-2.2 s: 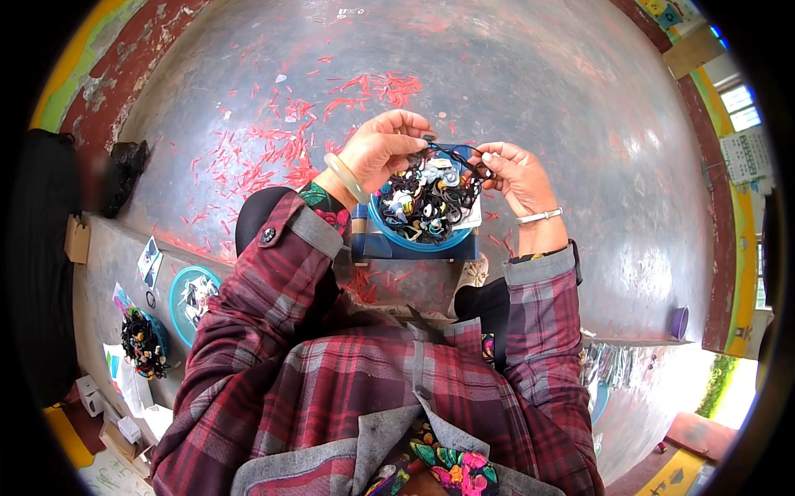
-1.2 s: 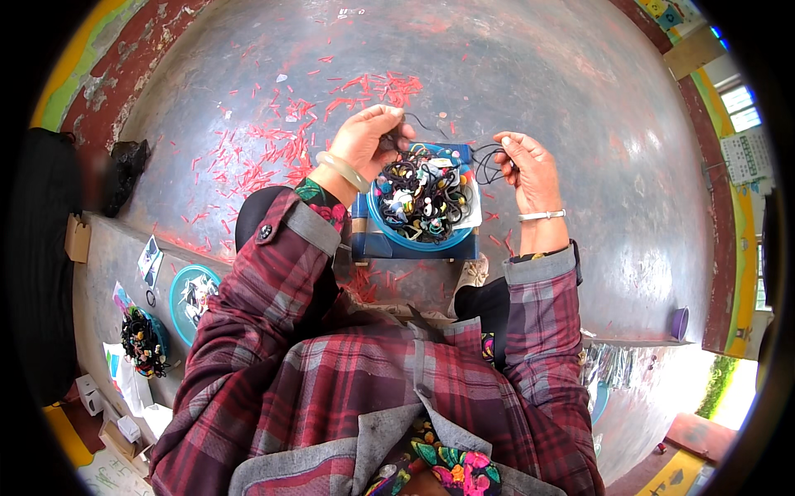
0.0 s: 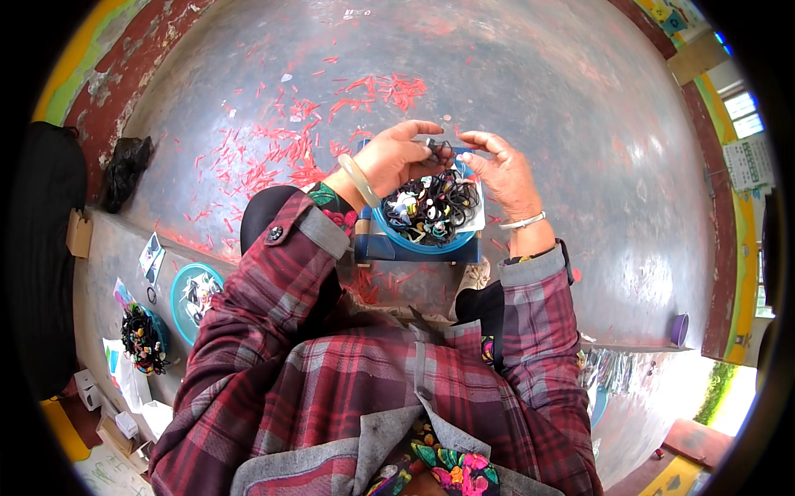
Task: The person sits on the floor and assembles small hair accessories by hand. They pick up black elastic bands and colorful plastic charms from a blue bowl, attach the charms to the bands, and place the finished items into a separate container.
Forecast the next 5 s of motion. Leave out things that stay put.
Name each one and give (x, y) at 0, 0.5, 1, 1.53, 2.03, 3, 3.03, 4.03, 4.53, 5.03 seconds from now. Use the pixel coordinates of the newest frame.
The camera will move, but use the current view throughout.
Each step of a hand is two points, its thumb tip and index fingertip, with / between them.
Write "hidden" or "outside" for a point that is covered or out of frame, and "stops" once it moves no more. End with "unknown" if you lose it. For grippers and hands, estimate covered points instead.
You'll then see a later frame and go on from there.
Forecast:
black hair tie with grey ball: (437, 151) (451, 156) (475, 157) (459, 153) (421, 138) hidden hidden hidden hidden hidden
black knotted hair tie: hidden hidden hidden hidden hidden (458, 148) (458, 149) (455, 149) (452, 154) (443, 156)
black hair tie with red beads: hidden hidden hidden hidden hidden (470, 159) (470, 159) (471, 157) (489, 146) (504, 144)
left hand: (428, 149)/(440, 131) (442, 157)/(449, 136) (441, 153)/(450, 149) (451, 153)/(450, 144) (433, 141)/(432, 136) (425, 159)/(433, 150) (432, 162)/(439, 153) (439, 159)/(439, 165) (433, 168)/(431, 171) (426, 164)/(419, 170)
right hand: (464, 162)/(460, 141) (464, 165)/(460, 154) (492, 150)/(488, 141) (470, 161)/(465, 140) (458, 165)/(455, 148) (482, 154)/(480, 144) (482, 155)/(480, 144) (487, 151)/(487, 137) (514, 138)/(519, 125) (538, 138)/(543, 124)

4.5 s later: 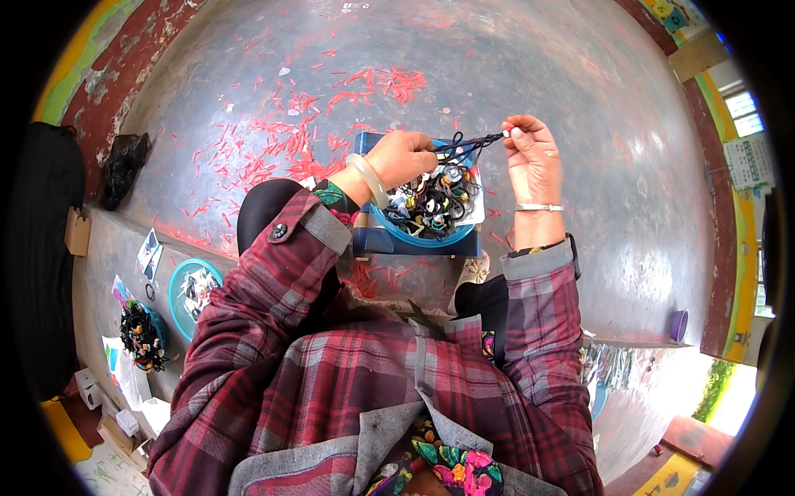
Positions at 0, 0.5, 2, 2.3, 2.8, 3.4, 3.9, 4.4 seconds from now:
black knotted hair tie: (452, 146) (443, 149) (448, 133) (452, 135) (445, 149) (460, 161) (450, 161) hidden
black hair tie with red beads: (489, 139) (505, 137) (486, 181) (494, 167) (496, 165) (482, 179) (461, 156) (462, 163)
left hand: (433, 161)/(430, 164) (426, 157)/(419, 162) (425, 127)/(435, 137) (425, 133)/(429, 140) (428, 148)/(438, 128) (458, 154)/(455, 162) (447, 148)/(449, 151) (453, 163)/(457, 161)
right hand: (515, 131)/(520, 118) (539, 131)/(544, 117) (483, 149)/(477, 147) (504, 140)/(496, 137) (508, 138)/(504, 137) (475, 149)/(472, 149) (471, 161)/(470, 137) (464, 164)/(458, 150)

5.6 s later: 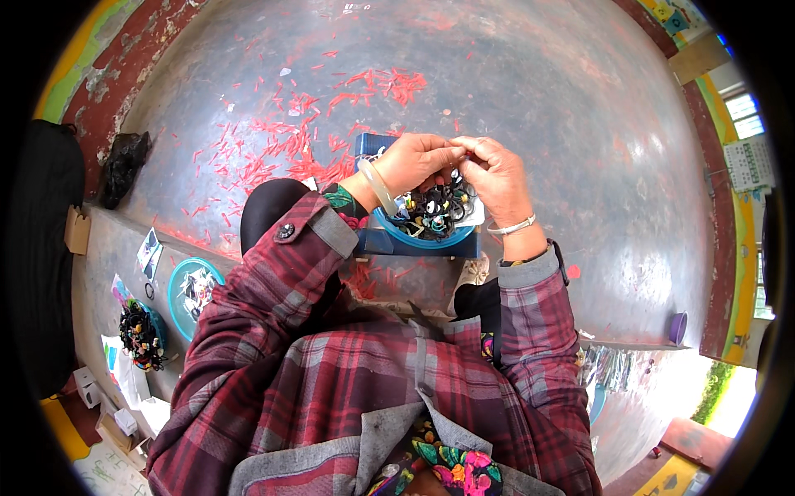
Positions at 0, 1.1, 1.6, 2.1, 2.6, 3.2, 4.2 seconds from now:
black knotted hair tie: hidden (442, 146) (450, 163) (449, 162) (444, 152) (419, 132) hidden
black hair tie with red beads: (455, 161) (511, 160) (475, 185) (485, 179) (484, 185) (531, 193) hidden
left hand: (456, 149)/(459, 160) (432, 144)/(427, 149) (443, 151)/(437, 157) (435, 165)/(430, 166) (426, 146)/(422, 151) (414, 124)/(413, 133) (423, 117)/(437, 134)
right hand: (461, 161)/(455, 142) (541, 138)/(539, 128) (464, 160)/(467, 157) (482, 145)/(478, 140) (482, 148)/(480, 152) (560, 147)/(538, 137) (455, 165)/(453, 153)

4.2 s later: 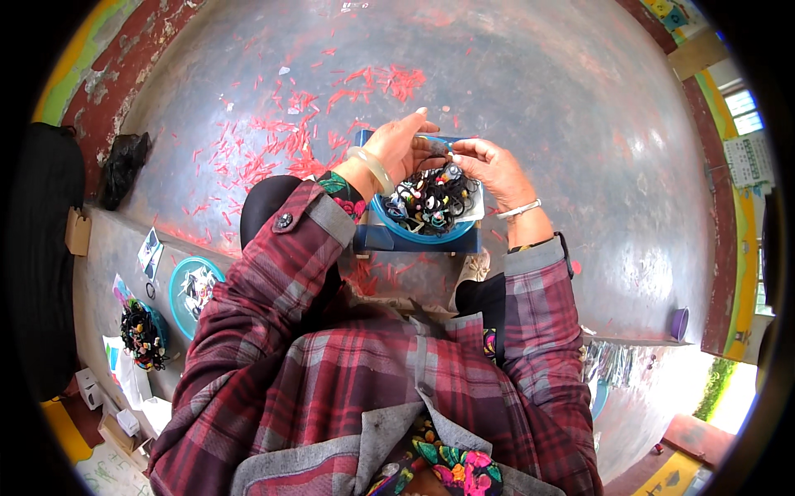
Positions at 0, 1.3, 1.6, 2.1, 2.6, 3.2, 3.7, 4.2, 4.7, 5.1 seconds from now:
black hair tie with grey ball: (429, 145) (519, 149) (517, 151) (520, 152) (516, 153) (511, 153) (500, 181) (510, 171) (492, 178) (486, 185)
small red packaging card: hidden hidden hidden hidden hidden hidden (339, 182) (466, 156) (454, 166) (458, 177)
left hand: (424, 112)/(438, 130) (384, 228)/(355, 202) (376, 228)/(351, 211) (369, 225)/(356, 215) (379, 223)/(356, 210) (369, 220)/(360, 215) (342, 178)/(337, 181) (436, 184)/(432, 181) (438, 182)/(440, 178) (441, 181)/(453, 184)
right hand: (456, 160)/(454, 148) (516, 156)/(508, 141) (515, 157)/(506, 145) (516, 159)/(508, 149) unknown

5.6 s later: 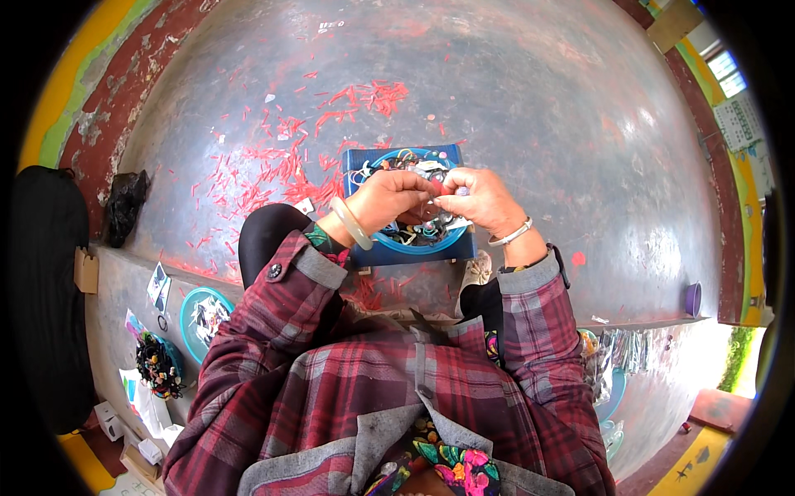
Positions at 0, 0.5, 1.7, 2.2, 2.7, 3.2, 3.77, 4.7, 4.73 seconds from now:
black hair tie with grey ball: (461, 192) (459, 190) (451, 175) (430, 192) (434, 194) (433, 195) (427, 189) (413, 180) (413, 180)
small red packaging card: (437, 187) (438, 184) (425, 178) (425, 184) (430, 186) (430, 185) (425, 176) (409, 156) (406, 153)
left hand: (426, 193)/(440, 192) (426, 189)/(436, 188) (411, 187)/(410, 184) (417, 193)/(418, 187) (425, 195)/(427, 191) (429, 189)/(434, 192) (420, 176)/(431, 181) (403, 159)/(419, 159) (398, 154)/(414, 154)
right hand: (440, 202)/(446, 198) (435, 201)/(444, 196) (457, 181)/(452, 162) (444, 193)/(441, 186) (446, 191)/(441, 179) (443, 190)/(445, 186) (451, 187)/(436, 162) (473, 170)/(459, 156) (476, 169)/(462, 159)

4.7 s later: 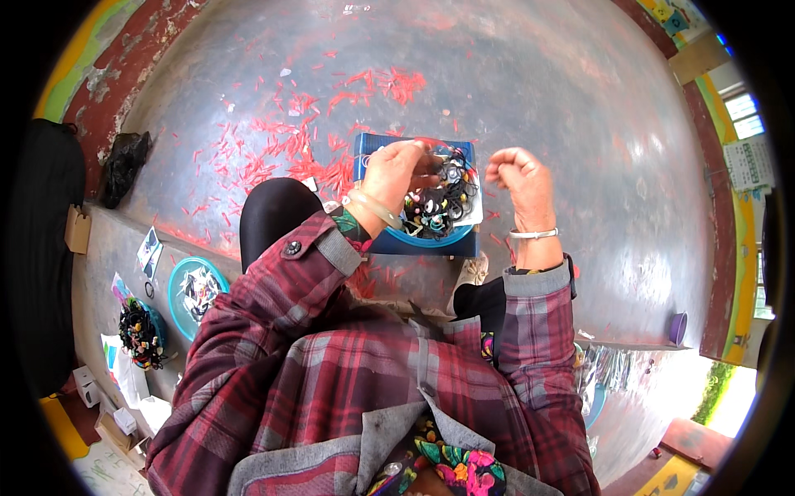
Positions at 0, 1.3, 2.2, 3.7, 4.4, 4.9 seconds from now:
black hair tie with grey ball: (431, 171) (455, 178) (445, 177) (441, 182) stops
small red packaging card: (427, 143) (447, 169) (447, 158) (442, 160) (442, 158) (446, 165)
left hand: (420, 143)/(435, 145) (444, 171)/(453, 175) (435, 157)/(450, 160) (432, 157)/(448, 162) (428, 154)/(445, 157) (436, 161)/(450, 167)
right hand: (495, 170)/(483, 157) (461, 185)/(458, 179) (463, 182)/(463, 164) (455, 193)/(455, 173) (455, 184)/(457, 169) (452, 196)/(457, 181)

